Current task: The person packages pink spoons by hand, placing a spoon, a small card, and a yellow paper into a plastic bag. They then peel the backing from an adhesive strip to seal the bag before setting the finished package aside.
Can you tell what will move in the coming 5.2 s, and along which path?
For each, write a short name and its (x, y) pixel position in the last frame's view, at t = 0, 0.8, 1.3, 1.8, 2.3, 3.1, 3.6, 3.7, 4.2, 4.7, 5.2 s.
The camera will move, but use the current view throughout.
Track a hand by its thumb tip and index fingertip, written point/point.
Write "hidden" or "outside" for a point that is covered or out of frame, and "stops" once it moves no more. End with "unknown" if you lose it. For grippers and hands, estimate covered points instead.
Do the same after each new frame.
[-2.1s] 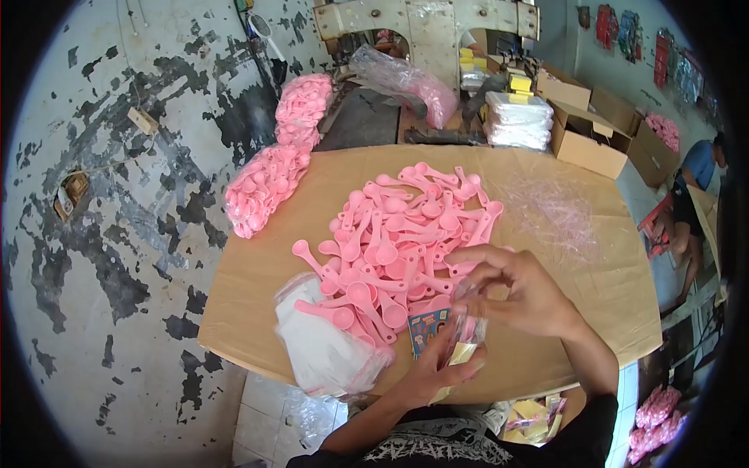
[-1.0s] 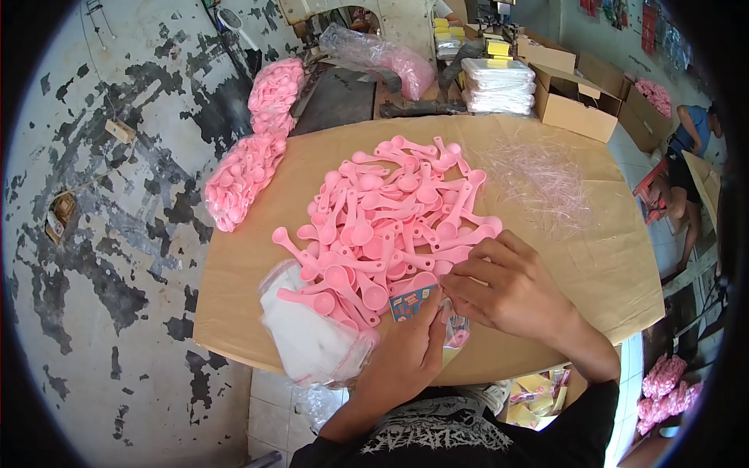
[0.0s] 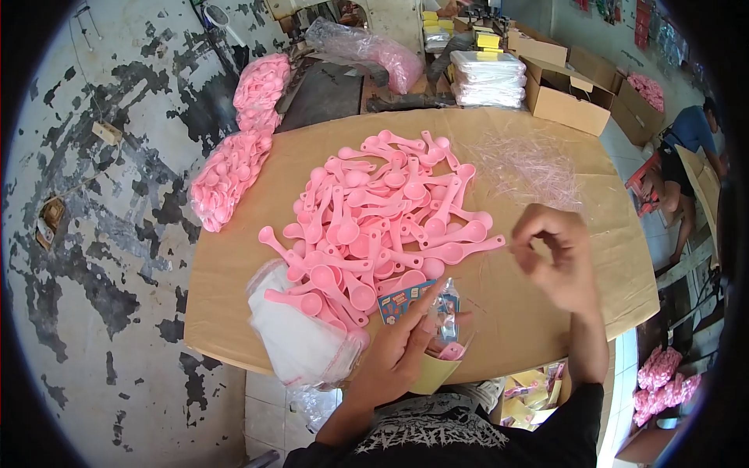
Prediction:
clear bag packed with pink spoon and card: (441, 342) (444, 347) (421, 327) (417, 329) (440, 327) (452, 341) (538, 375) hidden hidden hidden hidden
clear plastic bag: hidden hidden hidden hidden hidden hidden hidden hidden (311, 344) (318, 339) (379, 318)
thin adhesive backing strip: (497, 257) (479, 288) (541, 197) hidden hidden hidden hidden hidden hidden hidden hidden
left hand: (431, 323)/(439, 283) (434, 323)/(435, 283) (387, 305)/(412, 283) (386, 297)/(410, 273) (416, 312)/(430, 289) (430, 336)/(425, 329) (322, 370)/(317, 350) (314, 370)/(307, 353) (321, 372)/(311, 362) (319, 370)/(308, 358) (356, 312)/(376, 288)
right hand: (517, 254)/(520, 249) (487, 279)/(489, 274) (544, 208)/(538, 190) (438, 315)/(431, 303) (470, 300)/(450, 288) (491, 294)/(472, 292) (531, 347)/(521, 337) (501, 334)/(495, 321) (334, 338)/(342, 321) (355, 307)/(346, 297) (424, 299)/(418, 282)

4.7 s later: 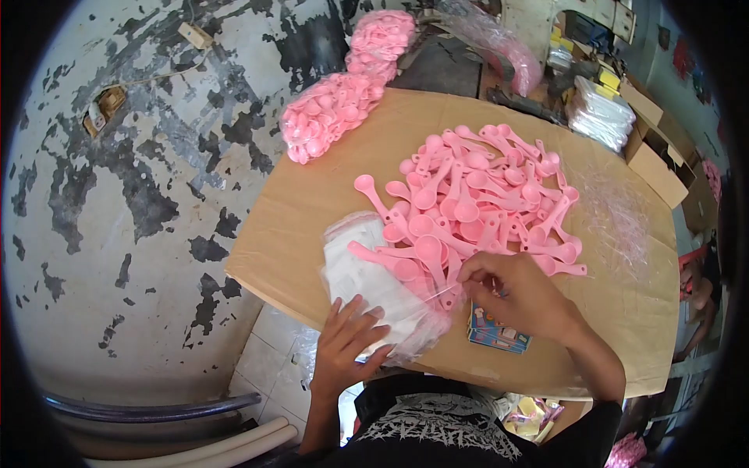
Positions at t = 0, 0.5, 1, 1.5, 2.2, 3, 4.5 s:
clear plastic bag: (419, 314) (491, 309) (482, 273) (485, 270) (510, 305) (476, 295) (581, 289)
blue picture card with yellow back: (496, 328) (496, 328) (538, 262) (516, 292) (503, 305) (461, 294) (561, 290)
pink plastic spoon: (559, 267) (559, 267) (559, 267) (559, 267) (559, 267) (576, 260) (598, 290)
left hand: (388, 344)/(384, 328) (480, 297)/(499, 277) (484, 269)/(489, 245) (492, 272)/(497, 247) (504, 296)/(502, 252) (495, 299)/(471, 254) (493, 318)/(505, 255)
right hand: (472, 291)/(464, 277) (531, 302)/(532, 284) (557, 280)/(556, 271) (536, 302)/(532, 292) (532, 318)/(527, 309) (580, 268)/(582, 258) (616, 283)/(618, 284)

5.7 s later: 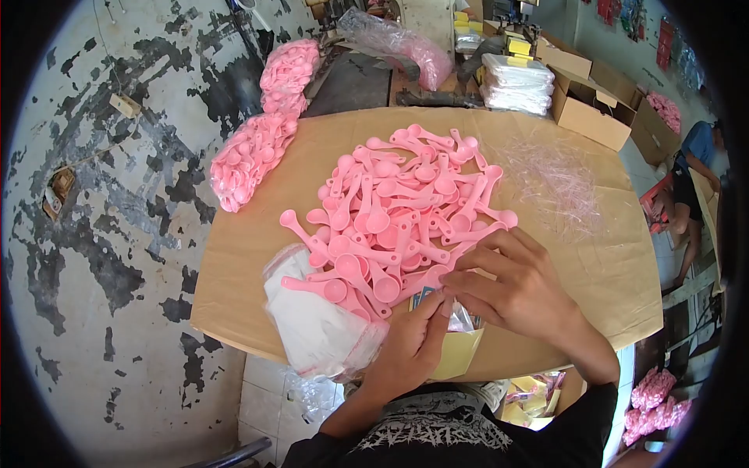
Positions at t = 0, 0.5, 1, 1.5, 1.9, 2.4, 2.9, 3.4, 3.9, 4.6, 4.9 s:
clear plastic bag: (456, 337) (460, 338) (433, 313) (444, 309) (466, 300) (468, 322) (489, 338) hidden hidden hidden hidden
blue picture card with yellow back: (454, 351) (457, 351) (434, 326) (443, 319) (463, 313) (468, 324) (489, 340) hidden hidden hidden hidden
pink plastic spoon: hidden (470, 316) (459, 302) (446, 287) (465, 279) hidden hidden hidden hidden hidden hidden
clear plastic bag: hidden hidden hidden hidden hidden hidden hidden hidden (323, 335) (325, 329) (351, 330)
thin adhesive backing strip: hidden (462, 284) (567, 199) hidden hidden hidden hidden hidden hidden hidden hidden
left hand: (446, 306)/(455, 305) (450, 305)/(458, 299) (405, 277)/(420, 248) (428, 280)/(440, 254) (442, 293)/(455, 277) (441, 305)/(451, 305) (467, 343)/(467, 311) (320, 346)/(286, 319) (321, 358)/(304, 335) (326, 359)/(322, 342) (327, 360)/(317, 345)
right hand: (462, 294)/(459, 281) (471, 286)/(481, 278) (572, 199)/(573, 192) (454, 292)/(445, 278) (480, 285)/(470, 275) (508, 296)/(492, 301) (501, 325)/(497, 300) (466, 341)/(462, 330) (342, 329)/(353, 308) (356, 319)/(346, 297) (399, 305)/(381, 291)

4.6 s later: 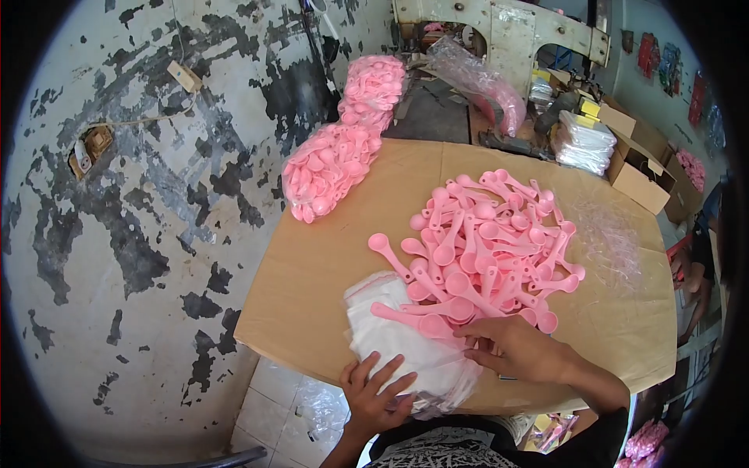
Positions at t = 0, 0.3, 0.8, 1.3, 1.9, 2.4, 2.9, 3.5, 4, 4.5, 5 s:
clear plastic bag: (435, 365) (467, 367) (533, 334) (524, 321) (506, 329) (500, 324) (525, 329) (525, 373) (518, 342) (531, 346) (521, 342)
blue picture card with yellow back: (539, 358) (539, 358) (539, 358) (539, 358) (533, 352) (564, 322) (542, 335) (498, 378) (493, 347) (500, 350) (492, 348)
pink plastic spoon: (556, 285) (556, 285) (556, 285) (556, 285) (556, 285) (556, 285) (556, 285) (556, 285) (582, 288) (614, 318) (579, 320)
left hand: (413, 393)/(414, 376) (419, 395)/(413, 380) (541, 371)/(523, 322) (532, 331)/(533, 312) (526, 328)/(525, 316) (514, 319)/(512, 301) (554, 341)/(550, 319) (552, 364)/(542, 324) (532, 352)/(517, 311) (542, 352)/(530, 316) (533, 348)/(517, 314)
right hand: (474, 356)/(462, 335) (516, 344)/(500, 331) (565, 337)/(558, 319) (560, 341)/(554, 327) (551, 351)/(553, 331) (579, 323)/(571, 318) (565, 344)/(557, 339) (562, 353)/(561, 346) (590, 281)/(590, 279) (591, 320)/(616, 320) (601, 302)/(597, 305)

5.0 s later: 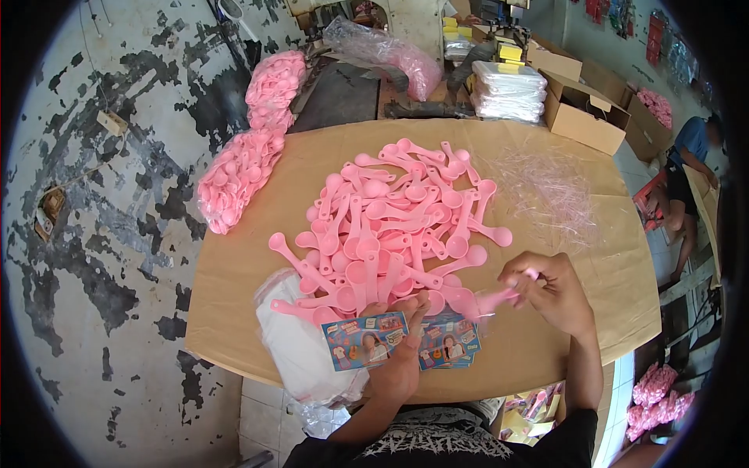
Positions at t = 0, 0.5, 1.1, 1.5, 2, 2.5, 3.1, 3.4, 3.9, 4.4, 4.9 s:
clear plastic bag: (400, 333) (400, 323) (413, 322) (473, 317) (454, 329) (449, 330) (455, 332) (445, 332) (453, 331) (463, 316) (461, 341)
blue picture card with yellow back: (366, 340) (364, 333) (386, 322) (414, 339) (454, 361) (454, 354) (451, 356) (443, 349) (454, 344) (465, 335) (462, 350)
pink plastic spoon: (494, 298) (498, 289) (432, 325) (474, 314) (453, 317) hidden hidden hidden (445, 316) stops
thin adhesive backing strip: hidden hidden hidden hidden hidden (443, 274) (490, 270) (536, 202) hidden hidden hidden
left hand: (415, 341)/(381, 304) (413, 334)/(378, 295) (421, 343)/(395, 285) (488, 338)/(474, 282) (438, 312)/(443, 283) (446, 313)/(436, 277) (445, 316)/(450, 290) (427, 310)/(438, 297) (428, 310)/(449, 286) (431, 322)/(444, 294) (424, 318)/(443, 310)
right hand: (511, 278)/(508, 281) (522, 276)/(519, 266) (479, 334)/(480, 312) (492, 323)/(509, 319) (466, 287)/(455, 262) (472, 290)/(470, 277) (498, 266)/(509, 251) (552, 211)/(545, 202) (455, 322)/(445, 300) (478, 310)/(470, 299) (510, 312)/(494, 315)

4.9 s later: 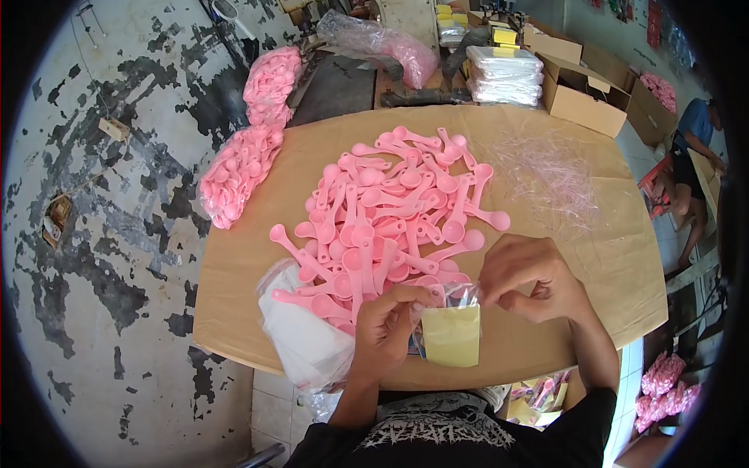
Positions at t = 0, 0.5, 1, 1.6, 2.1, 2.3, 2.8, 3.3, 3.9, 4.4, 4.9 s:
clear plastic bag: (451, 325) (458, 322) (525, 347) hidden hidden hidden hidden hidden hidden hidden hidden
blue picture card with yellow back: (452, 335) (458, 332) (526, 354) hidden hidden hidden hidden hidden hidden hidden hidden
pink plastic spoon: (438, 297) (446, 298) (518, 332) hidden hidden hidden hidden hidden hidden hidden hidden
clear plastic bag: hidden hidden hidden (325, 353) (332, 353) (329, 333) (334, 308) (362, 301) (371, 309) (358, 308) (365, 318)
blue picture card with yellow back: (444, 330) (444, 330) (444, 330) (444, 330) (444, 330) (444, 330) (432, 331) (445, 284) (425, 314) (434, 318) (421, 318)
left hand: (414, 302)/(432, 294) (428, 309)/(435, 302) (399, 396)/(402, 366) (329, 376)/(323, 366) (332, 378)/(327, 371) (332, 379)/(327, 368) (344, 327)/(368, 308) (362, 301)/(369, 283) (399, 312)/(406, 286) (389, 319)/(407, 296) (436, 323)/(424, 272)
right hand: (501, 296)/(483, 298) (497, 301)/(482, 306) (532, 336)/(519, 320) (337, 350)/(347, 330) (349, 338)/(353, 332) (357, 307)/(359, 304) (430, 341)/(422, 321) (445, 290)/(439, 282) (434, 327)/(418, 311) (441, 332)/(422, 320) (446, 329)/(428, 312)

